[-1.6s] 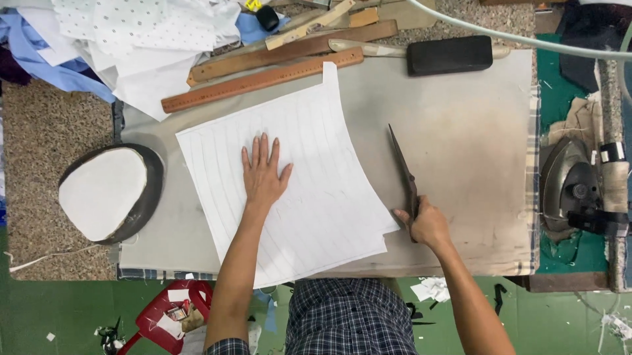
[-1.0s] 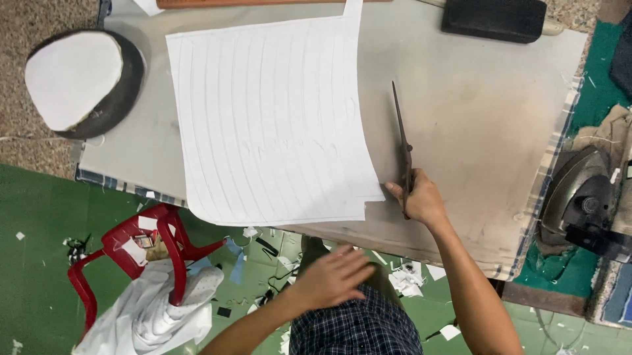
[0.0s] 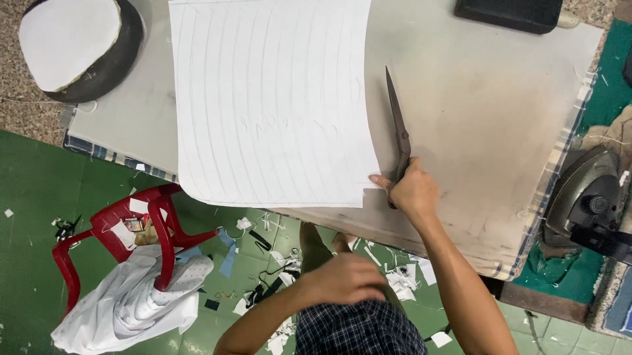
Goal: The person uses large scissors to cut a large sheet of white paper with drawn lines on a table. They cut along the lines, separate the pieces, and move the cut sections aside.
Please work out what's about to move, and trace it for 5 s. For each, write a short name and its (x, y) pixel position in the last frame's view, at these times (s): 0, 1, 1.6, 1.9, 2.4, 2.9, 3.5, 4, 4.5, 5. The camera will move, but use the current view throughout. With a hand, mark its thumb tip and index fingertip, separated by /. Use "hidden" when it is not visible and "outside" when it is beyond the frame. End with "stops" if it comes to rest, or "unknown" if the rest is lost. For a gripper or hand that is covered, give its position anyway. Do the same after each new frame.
large dark tailor's scissors: (402, 138) (393, 279) (416, 277) (398, 277) (387, 273) (385, 269) (378, 262) (376, 259) stops
large white lined paper sheet: (272, 102) (269, 102) (269, 100) (266, 107) (267, 114) (264, 117) (264, 121) (264, 118) (265, 122) (265, 123)
left hand: (382, 295)/(379, 283) (327, 174)/(315, 141) (366, 281)/(379, 264) (323, 171)/(313, 140) (326, 168)/(314, 137) (333, 171)/(323, 139) stops
right hand: (372, 178)/(410, 166) (393, 318)/(396, 311) (413, 313)/(414, 306) (401, 314)/(401, 303) (386, 306)/(384, 304) (384, 302)/(382, 298) (374, 293)/(372, 286) stops

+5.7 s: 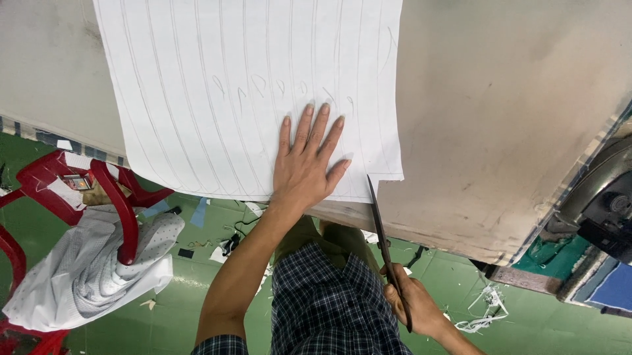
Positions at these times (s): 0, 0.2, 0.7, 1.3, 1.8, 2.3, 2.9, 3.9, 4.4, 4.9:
large dark tailor's scissors: (384, 249) (385, 249) (383, 250) (383, 250) (384, 250) (384, 250) (383, 248) (385, 247) (384, 247) (384, 236)

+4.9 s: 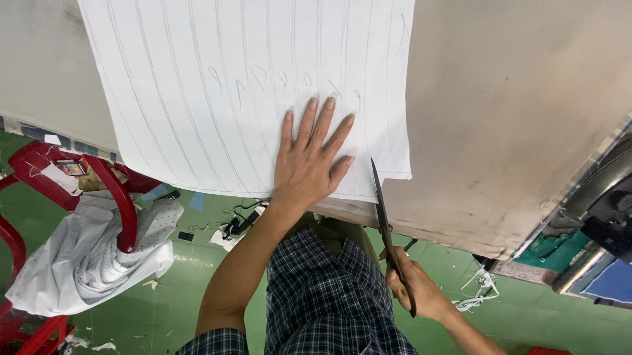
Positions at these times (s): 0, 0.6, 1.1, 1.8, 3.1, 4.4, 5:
large dark tailor's scissors: (386, 232) (381, 219) (382, 218) (377, 198) (372, 197) (368, 168) (368, 166)
large white lined paper sheet: (255, 83) (255, 77) (253, 84) (249, 31) (247, 19) (248, 9) (247, 6)
left hand: (355, 154)/(352, 113) (355, 154)/(351, 112) (354, 154)/(351, 112) (354, 136)/(346, 89) (360, 73)/(369, 17) (355, 62)/(368, 9) (355, 62)/(367, 10)
right hand: (385, 273)/(379, 262) (380, 258)/(376, 251) (380, 258)/(375, 253) (374, 239)/(365, 231) (365, 232)/(358, 230) (358, 207)/(353, 206) (359, 206)/(356, 213)

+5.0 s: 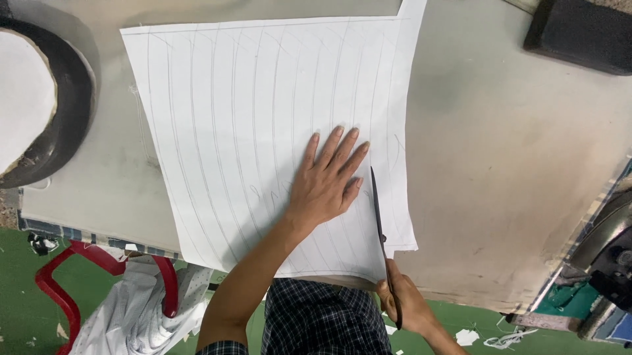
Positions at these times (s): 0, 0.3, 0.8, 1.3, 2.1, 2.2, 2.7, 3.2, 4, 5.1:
large dark tailor's scissors: (382, 242) (381, 243) (379, 241) (379, 238) (363, 244) (363, 249) (364, 249) (363, 243) (363, 242) (355, 218)
large white lined paper sheet: (278, 148) (277, 150) (277, 148) (276, 149) (268, 188) (271, 193) (264, 182) (262, 178) (262, 181) (254, 173)
left hand: (362, 177)/(368, 143) (363, 177)/(368, 142) (362, 177)/(368, 142) (363, 178)/(366, 142) (288, 196)/(270, 159) (290, 200)/(272, 162) (350, 150)/(357, 108) (350, 149)/(356, 108) (348, 144)/(357, 106) (344, 140)/(356, 105)
right hand: (378, 280)/(376, 284) (378, 280)/(376, 283) (375, 281)/(372, 281) (374, 277)/(370, 277) (361, 284)/(356, 272) (360, 288)/(357, 285) (361, 289)/(359, 289) (357, 284)/(354, 276) (359, 282)/(352, 275) (347, 253)/(346, 260)

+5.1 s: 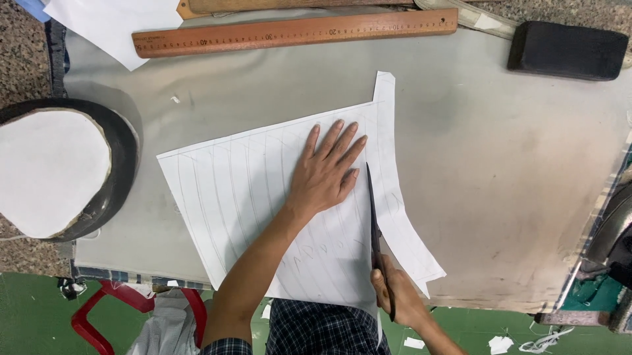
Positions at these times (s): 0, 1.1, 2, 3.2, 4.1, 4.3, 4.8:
large dark tailor's scissors: (375, 237) (369, 219) (368, 212) (366, 190) (370, 178) (367, 176) (487, 212)
large white lined paper sheet: (281, 207) (279, 203) (277, 197) (275, 194) (278, 200) (281, 203) (287, 216)
left hand: (358, 169)/(366, 137) (353, 154)/(363, 119) (354, 153)/(363, 119) (351, 152)/(356, 114) (349, 151)/(359, 114) (349, 152)/(360, 115) (291, 108)/(274, 67)
right hand: (372, 271)/(372, 278) (366, 254)/(360, 255) (362, 244)/(360, 253) (361, 222)/(357, 225) (365, 208)/(360, 220) (364, 208)/(361, 222) (458, 241)/(473, 242)

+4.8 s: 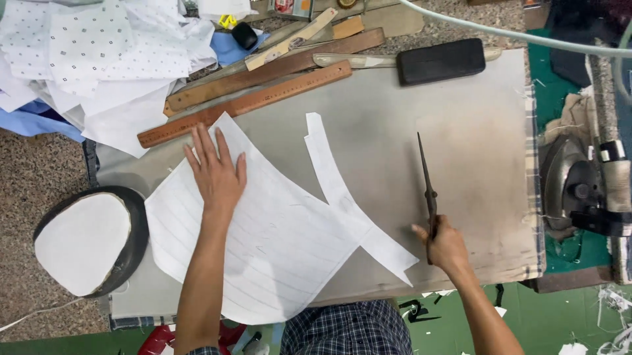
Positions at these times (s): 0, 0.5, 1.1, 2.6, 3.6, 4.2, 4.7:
large dark tailor's scissors: (431, 196) (454, 173) (455, 172) (370, 312) (393, 289) (393, 281) (392, 282)
large white lined paper sheet: (247, 225) (265, 246) stops
curved white paper strip: (348, 209) (341, 204) (348, 201) (328, 181) stops
left hand: (246, 154)/(225, 130) (386, 251)/(398, 227) (408, 235)/(407, 218) (374, 251)/(384, 219) (381, 246)/(386, 209) stops
right hand: (413, 226)/(431, 225) (436, 204)/(459, 195) (435, 204)/(459, 195) (359, 338)/(349, 331) (382, 315)/(374, 313) (379, 306)/(376, 315) (378, 306)/(373, 305)

